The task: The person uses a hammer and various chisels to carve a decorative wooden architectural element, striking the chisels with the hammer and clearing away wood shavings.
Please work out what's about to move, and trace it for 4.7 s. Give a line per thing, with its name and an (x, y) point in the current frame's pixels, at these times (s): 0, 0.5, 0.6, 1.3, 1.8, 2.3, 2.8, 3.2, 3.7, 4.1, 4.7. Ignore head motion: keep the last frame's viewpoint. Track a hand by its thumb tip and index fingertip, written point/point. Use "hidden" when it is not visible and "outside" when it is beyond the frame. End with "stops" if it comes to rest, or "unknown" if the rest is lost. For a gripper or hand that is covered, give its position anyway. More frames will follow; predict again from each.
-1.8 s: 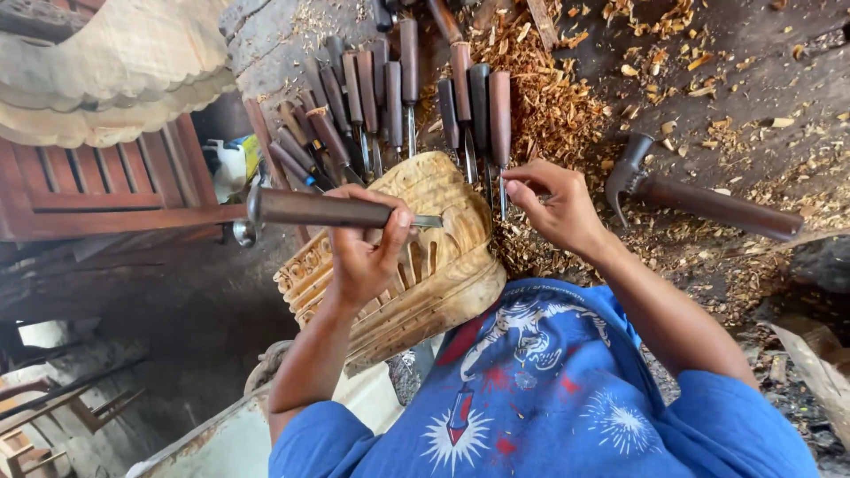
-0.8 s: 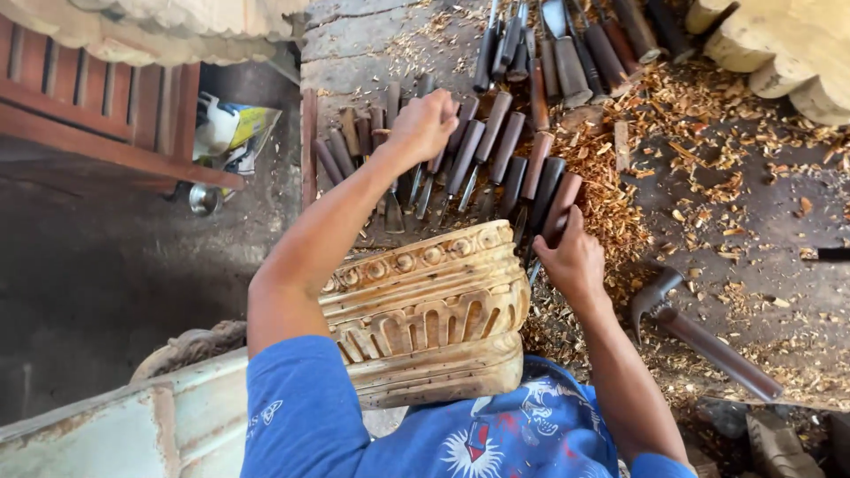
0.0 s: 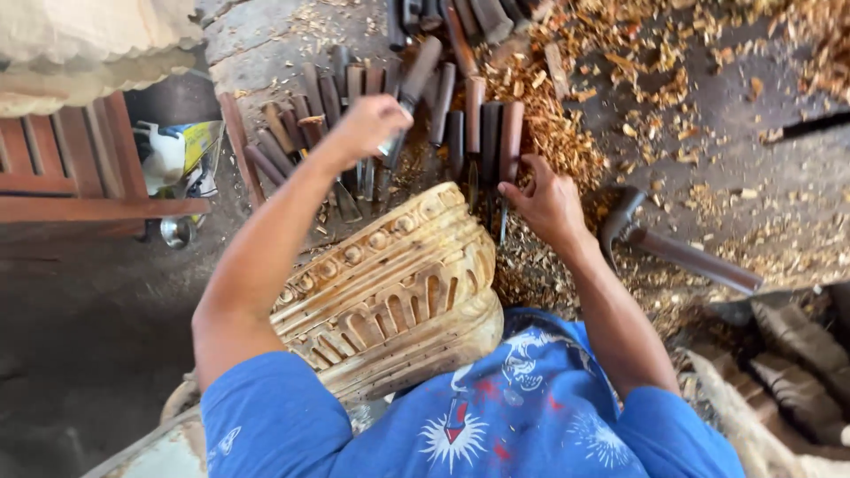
narrow chisel with long brown handle: (408, 100) (639, 173) (644, 230) (603, 253) (596, 250) (593, 234) (603, 226) (637, 207) (477, 97) (415, 69) (424, 116)
left hand: (410, 120)/(409, 123) (526, 241)/(527, 225) (484, 221)/(493, 193) (398, 194)/(388, 170) (396, 195)/(386, 171) (413, 210)/(396, 178) (403, 198)/(390, 174) (402, 200)/(390, 174) (421, 157)/(412, 106) (431, 90)/(414, 70) (447, 134)/(438, 132)
right hand: (505, 185)/(527, 157) (629, 166)/(600, 146) (653, 205)/(621, 198) (589, 259)/(573, 245) (585, 266)/(563, 251) (584, 238)/(563, 230) (628, 214)/(593, 224) (658, 200)/(627, 185) (466, 107)/(482, 75) (521, 125)/(530, 99) (498, 203)/(517, 192)

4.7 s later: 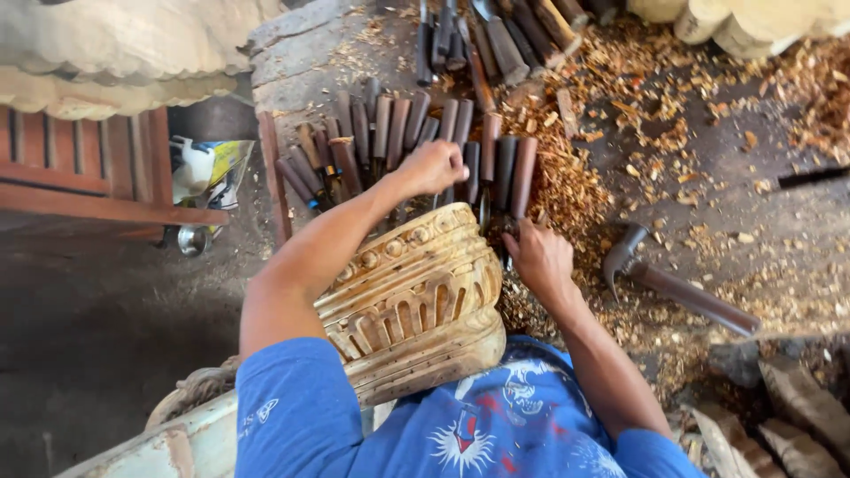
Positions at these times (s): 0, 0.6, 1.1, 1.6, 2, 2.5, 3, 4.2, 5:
flat chisel with dark brown handle: (458, 137) (458, 137) (427, 117) (464, 169) (481, 233) hidden hidden hidden (506, 215)
left hand: (464, 169)/(456, 166) (456, 175)/(454, 178) (421, 147)/(417, 153) (441, 207)/(431, 201) (445, 250)/(425, 235) (442, 267)/(436, 252) (456, 257)/(459, 247) (467, 252)/(466, 249) (469, 247)/(455, 247)
right hand: (506, 235)/(524, 227) (519, 272)/(517, 266) (514, 277)/(516, 267) (489, 303)/(484, 273) (489, 221)/(492, 184) (302, 302)/(299, 234) (357, 242)/(355, 231) (243, 206)/(324, 197) (318, 173)/(395, 181)

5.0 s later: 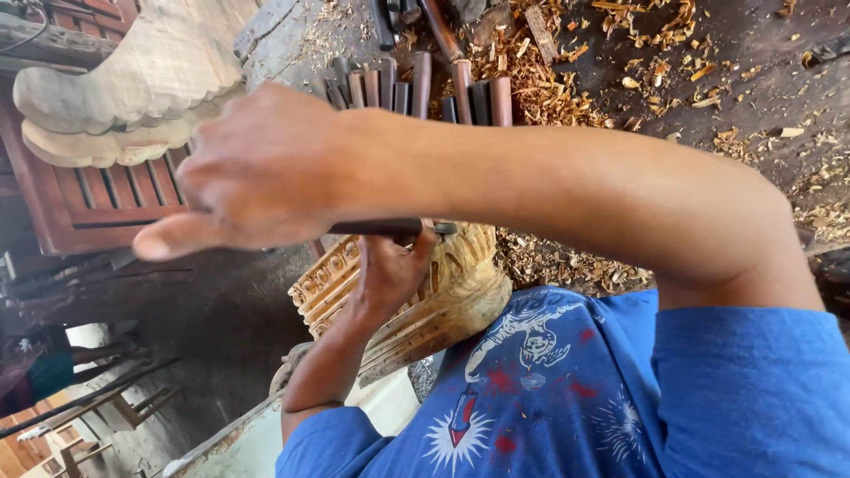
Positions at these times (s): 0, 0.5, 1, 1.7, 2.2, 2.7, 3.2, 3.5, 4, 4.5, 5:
flat chisel with dark brown handle: (385, 226) (382, 235) (394, 227) (410, 217) (390, 182) (329, 148) (384, 157) (392, 151) (402, 160) (407, 153) (427, 157)
left hand: (434, 223)/(422, 224) (429, 231)/(418, 228) (438, 226)/(434, 223) (446, 227)/(426, 202) (435, 200)/(415, 183) (354, 159)/(355, 128) (372, 154)/(391, 135) (423, 150)/(408, 141) (433, 156)/(417, 150) (444, 160)/(428, 154) (461, 160)/(445, 155)
right hand: (142, 250)/(277, 205) (100, 273)/(255, 214) (199, 298)/(300, 250) (191, 209)/(287, 203) (191, 66)/(219, 76) (465, 260)/(469, 233) (368, 93)/(394, 86) (139, 56)/(204, 54) (209, 111)/(287, 112) (284, 110)/(326, 127) (300, 111)/(367, 139)

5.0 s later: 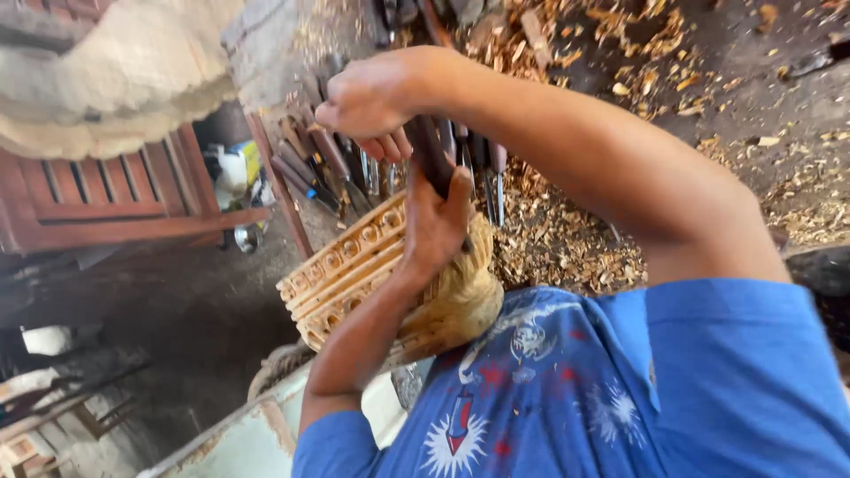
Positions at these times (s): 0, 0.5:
flat chisel with dark brown handle: (436, 162) (400, 152)
claw hammer with dark handle: (705, 228) (676, 221)
left hand: (470, 165)/(453, 160) (429, 157)/(415, 145)
right hand: (315, 113)/(379, 142) (656, 222)/(659, 192)

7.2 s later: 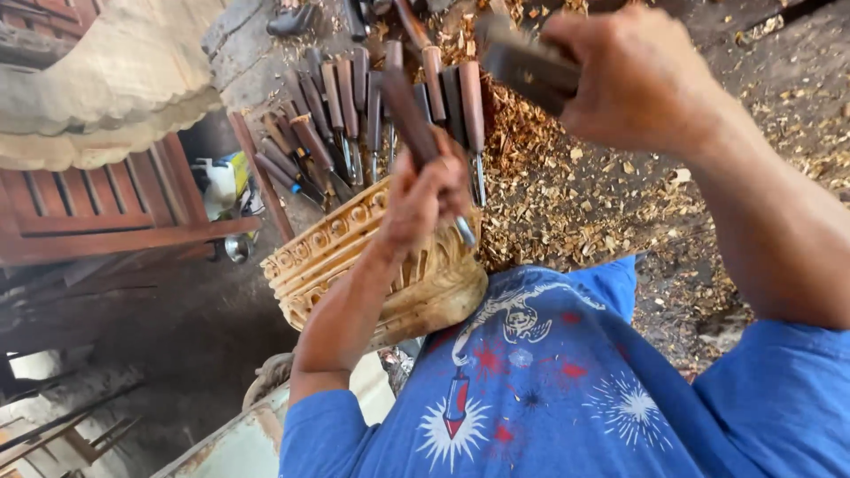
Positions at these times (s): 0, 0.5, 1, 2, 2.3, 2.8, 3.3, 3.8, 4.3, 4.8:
flat chisel with dark brown handle: (425, 146) (444, 129) (461, 139) (285, 275) (287, 302) (321, 314) (318, 278) (324, 292) (296, 304) (260, 334)
claw hammer with dark handle: (564, 77) (535, 72) (512, 67) (655, 189) (625, 239) stops
carved wooden block: (379, 266) (379, 266) (379, 266) (379, 266) (379, 266) (395, 263) (420, 246) (416, 245) (396, 251) (379, 270)
left hand: (460, 165)/(452, 157) (470, 149)/(460, 150) (486, 172)/(476, 168) (316, 282)/(293, 265) (316, 306)/(291, 296) (336, 312)/(337, 312) (335, 280)/(342, 273) (341, 296)/(347, 282) (308, 296)/(324, 285) (277, 318)/(295, 308)

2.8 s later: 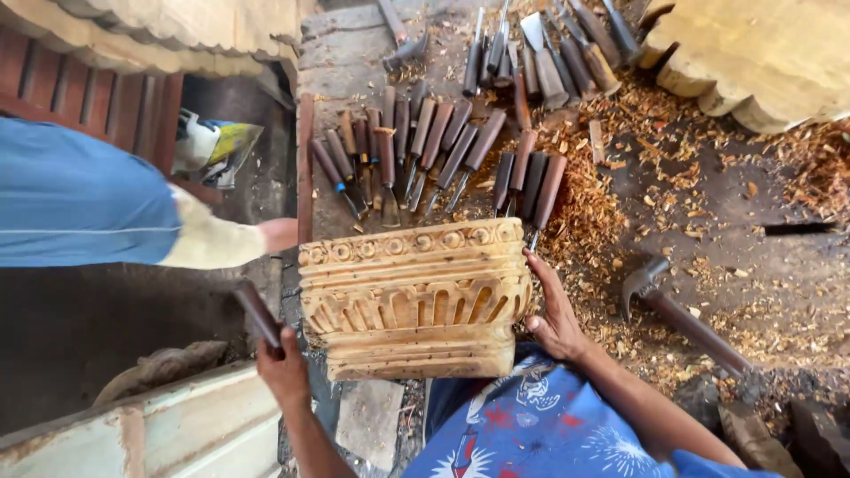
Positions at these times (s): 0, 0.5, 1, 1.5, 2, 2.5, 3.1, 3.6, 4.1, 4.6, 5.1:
flat chisel with dark brown handle: (266, 327) (267, 288) (272, 305) (263, 304) (212, 321) (192, 260) (204, 259) (195, 273) (93, 297) (380, 275) (374, 288)
claw hammer with dark handle: (680, 319) (680, 319) (680, 319) (680, 319) (680, 319) (680, 319) (680, 319) (680, 319) (680, 319) (680, 319) (610, 310)
carved wooden block: (414, 299) (404, 296) (406, 293) (399, 290) (376, 301) (349, 278) (350, 302) (345, 309) (366, 302) stops
left hand: (287, 330)/(281, 331) (286, 298)/(294, 293) (291, 315)/(299, 305) (282, 300)/(301, 296) (244, 310)/(262, 308) (219, 260)/(228, 269) (228, 260)/(243, 267) (218, 273)/(225, 282) (99, 283)/(73, 271) (412, 272)/(387, 257) (402, 279)/(379, 270)
right hand: (528, 318)/(530, 258) (519, 306)/(517, 248) (523, 303)/(520, 257) (515, 275)/(513, 248) (482, 249)/(482, 231) (454, 208)/(431, 214) (450, 252)/(448, 234) (474, 290)/(474, 265) (453, 306)/(448, 268) (564, 327)/(578, 314) (576, 318)/(599, 306)

